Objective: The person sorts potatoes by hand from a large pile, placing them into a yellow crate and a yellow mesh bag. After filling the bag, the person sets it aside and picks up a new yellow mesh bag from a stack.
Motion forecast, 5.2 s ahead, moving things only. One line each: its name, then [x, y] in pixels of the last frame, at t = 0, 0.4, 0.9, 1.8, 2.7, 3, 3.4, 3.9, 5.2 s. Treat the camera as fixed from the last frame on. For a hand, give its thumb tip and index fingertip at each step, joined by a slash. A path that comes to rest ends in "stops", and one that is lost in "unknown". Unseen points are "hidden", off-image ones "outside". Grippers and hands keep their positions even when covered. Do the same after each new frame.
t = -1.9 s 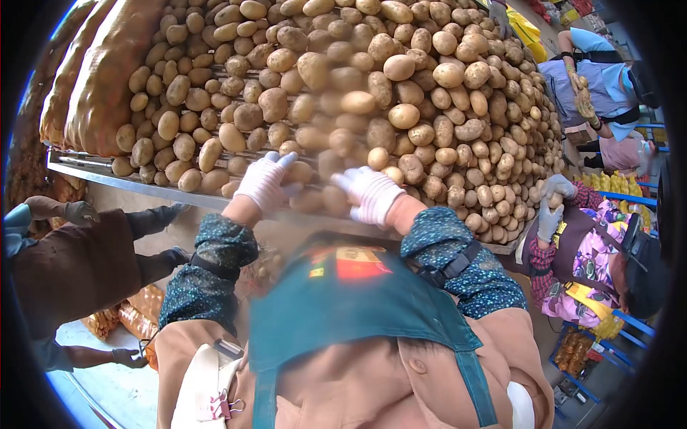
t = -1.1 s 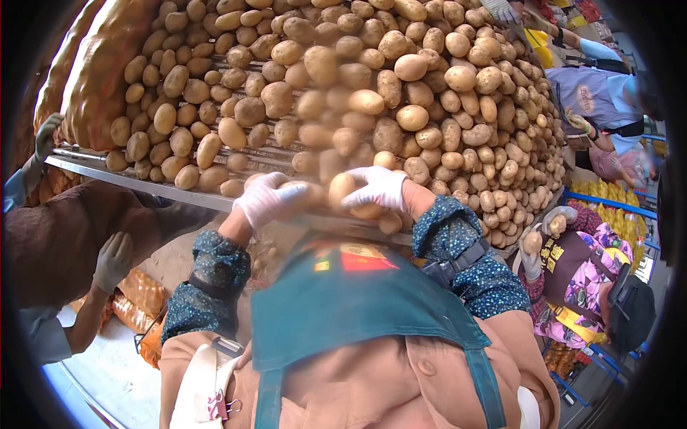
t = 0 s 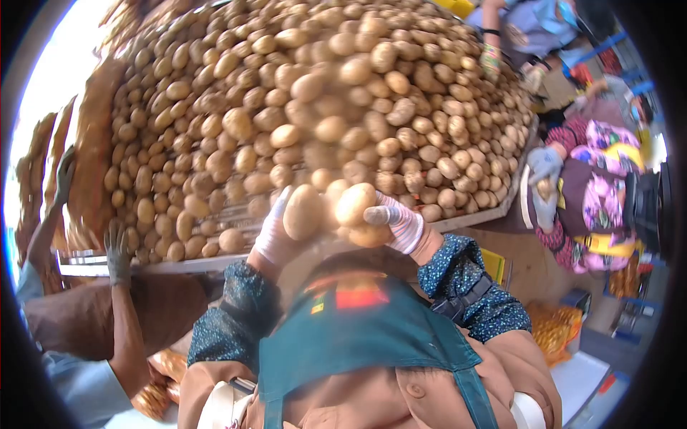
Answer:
large oval potato: [305, 212] [418, 258] [502, 276] hidden hidden hidden hidden hidden hidden
handful of yellow potatoes: [362, 214] [463, 263] [493, 289] hidden hidden hidden hidden hidden hidden
large rough potato: hidden hidden hidden hidden hidden [301, 170] [278, 196] [288, 187] [403, 227]
handful of small potatoes: hidden hidden hidden hidden hidden [373, 165] [348, 143] [317, 159] [493, 273]
left hand: [291, 194]/[319, 191] [416, 224]/[432, 241] [498, 271]/[503, 272] [316, 191]/[315, 165] [334, 168]/[309, 135] [304, 181]/[304, 153] [261, 180]/[284, 176] [274, 169]/[291, 167] [398, 203]/[415, 205]
right hand: [367, 213]/[342, 205] [473, 264]/[456, 251] [505, 285]/[496, 278] [418, 208]/[418, 191] [362, 197]/[350, 173] [367, 151]/[368, 142] [341, 152]/[353, 135] [304, 149]/[308, 140] [510, 274]/[495, 263]

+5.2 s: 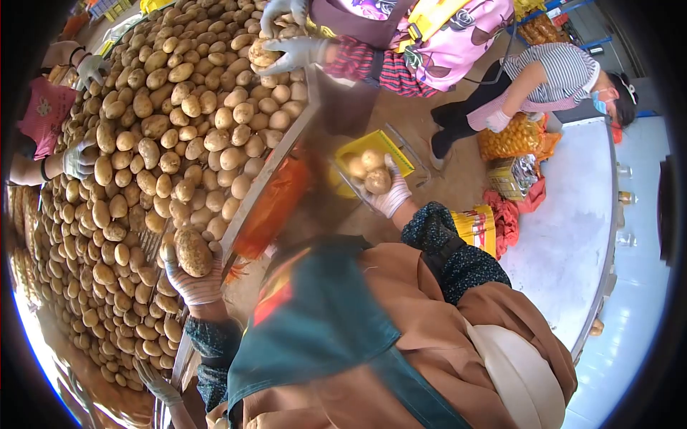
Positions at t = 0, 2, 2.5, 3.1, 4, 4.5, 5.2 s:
large rough potato: [193, 252] [136, 310] [138, 322] [139, 321] [144, 326] [149, 337] [151, 311]
oblong yellow potato: hidden [111, 267] [125, 303] [128, 303] [130, 308] [134, 321] [138, 291]
handful of round potatoes: hidden hidden hidden hidden [141, 283] [171, 310] [171, 250]
left hand: [165, 245]/[185, 225] [120, 310]/[123, 299] [119, 314]/[124, 297] [120, 313]/[124, 297] [125, 320]/[129, 304] [131, 333]/[132, 318] [132, 300]/[136, 284]
right hand: [388, 153]/[365, 158] [111, 265]/[99, 257] [139, 262]/[126, 265] [149, 245]/[144, 231] [144, 295]/[142, 279] [178, 317]/[170, 300] [167, 220]/[157, 243]

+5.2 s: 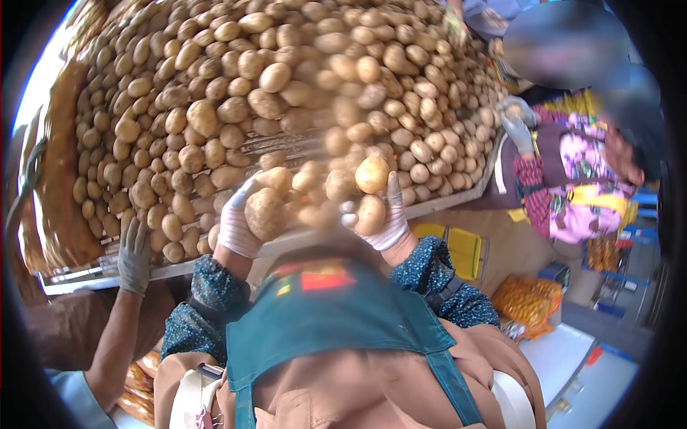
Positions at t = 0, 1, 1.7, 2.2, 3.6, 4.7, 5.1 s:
large rough potato: [265, 212] [481, 256] hidden hidden hidden hidden hidden
handful of round potatoes: [365, 191] [467, 275] hidden hidden hidden hidden hidden
left hand: [257, 180]/[277, 173] [484, 245]/[475, 249] [285, 226]/[280, 208] [243, 229]/[236, 215] [241, 159]/[262, 140] [208, 158]/[259, 152] [212, 158]/[263, 157]
right hand: [399, 170]/[351, 170] [474, 279]/[467, 271] [387, 181]/[395, 157] [333, 187]/[338, 157] [269, 177]/[262, 143] [315, 145]/[310, 131] [287, 151]/[292, 115]

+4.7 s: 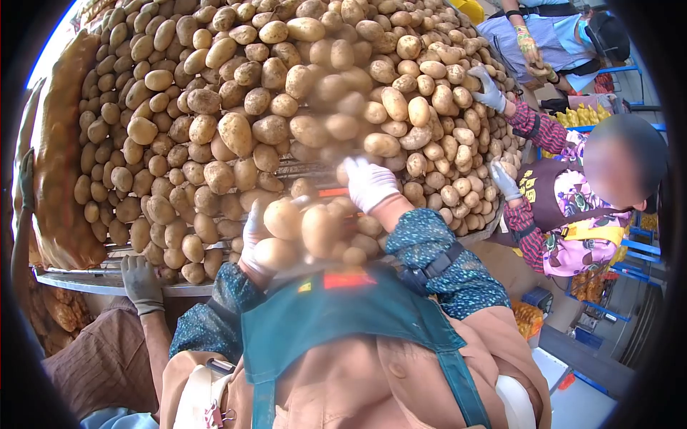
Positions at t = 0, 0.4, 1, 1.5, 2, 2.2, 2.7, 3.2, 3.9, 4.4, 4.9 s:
handful of smooth potatoes: [294, 231] [301, 230] [292, 240] [302, 230] [295, 225] [294, 223] [304, 221] [311, 219] [439, 259] [476, 291] hidden
pair of tan potatoes: hidden hidden hidden hidden hidden [360, 167] [331, 166] [384, 147] [482, 266] [485, 306] hidden
left hand: [253, 197]/[310, 197] [257, 196]/[310, 199] [250, 209]/[305, 208] [264, 193]/[312, 200] [256, 190]/[308, 197] [255, 188]/[305, 195] [264, 186]/[314, 192] [273, 187]/[317, 188] [438, 229]/[448, 238] [486, 267]/[487, 278] [468, 286]/[469, 290]
right hand: [356, 183]/[352, 165] [326, 182]/[335, 144] [359, 169]/[368, 154] [367, 155]/[376, 141] [368, 194]/[367, 174] [355, 181]/[361, 154] [328, 180]/[331, 148] [404, 146]/[381, 136] [484, 279]/[477, 256] [493, 306]/[488, 297] [459, 297]/[450, 292]

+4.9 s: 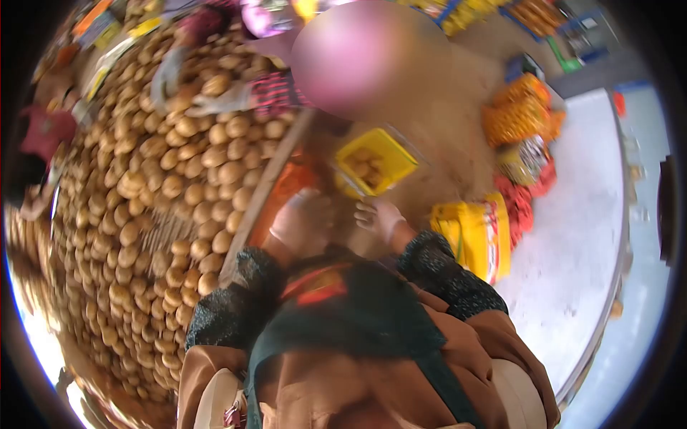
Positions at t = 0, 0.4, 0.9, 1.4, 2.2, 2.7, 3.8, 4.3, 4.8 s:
pair of large potatoes: hidden hidden hidden hidden [139, 290] [139, 295] [146, 292] [157, 260] [298, 202]
pair of small potatoes: hidden hidden hidden hidden hidden hidden [184, 216] [177, 227] [343, 196]
left hand: [320, 206]/[338, 201] [178, 273]/[179, 264] [158, 268]/[142, 257] [140, 268]/[128, 253] [126, 296]/[141, 272] [124, 300]/[141, 279] [130, 297]/[143, 276] [138, 253]/[157, 236] [287, 175]/[308, 184]
right hand: [370, 197]/[364, 198] [247, 220]/[241, 209] [171, 212]/[158, 196] [165, 220]/[153, 204] [159, 212]/[159, 196] [183, 220]/[170, 205] [177, 227]/[180, 211] [165, 221]/[167, 220] [344, 167]/[331, 175]

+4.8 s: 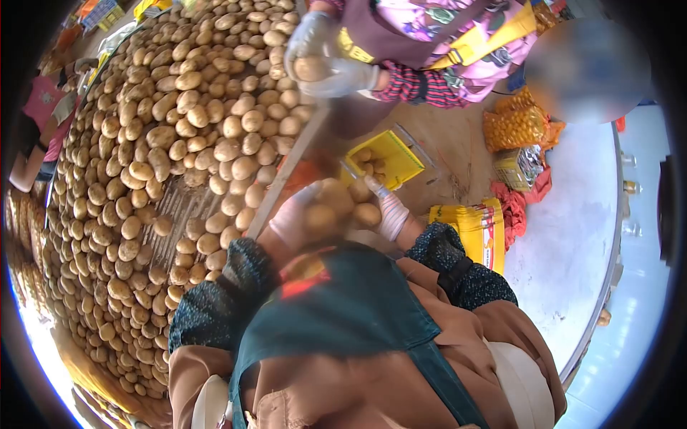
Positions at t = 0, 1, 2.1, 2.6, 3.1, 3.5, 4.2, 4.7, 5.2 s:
round pale potato: hidden hidden [166, 296] [162, 276] [163, 283] [158, 287] [157, 284] [165, 293] [157, 298]
small brown potato: hidden hidden hidden hidden hidden hidden [171, 231] [154, 253] [174, 256]
left hand: [319, 181]/[337, 192] [229, 278]/[220, 269] [151, 303]/[162, 280] [143, 269]/[155, 261] [147, 268]/[154, 258] [144, 273]/[151, 261] [141, 268]/[149, 257] [140, 267]/[160, 260] [139, 272]/[161, 261]
right hand: [368, 176]/[353, 182] [266, 235]/[258, 221] [200, 239]/[188, 215] [197, 179]/[197, 145] [183, 207]/[169, 190] [185, 206]/[178, 189] [184, 237]/[162, 213] [164, 260]/[143, 244] [181, 269]/[161, 245]

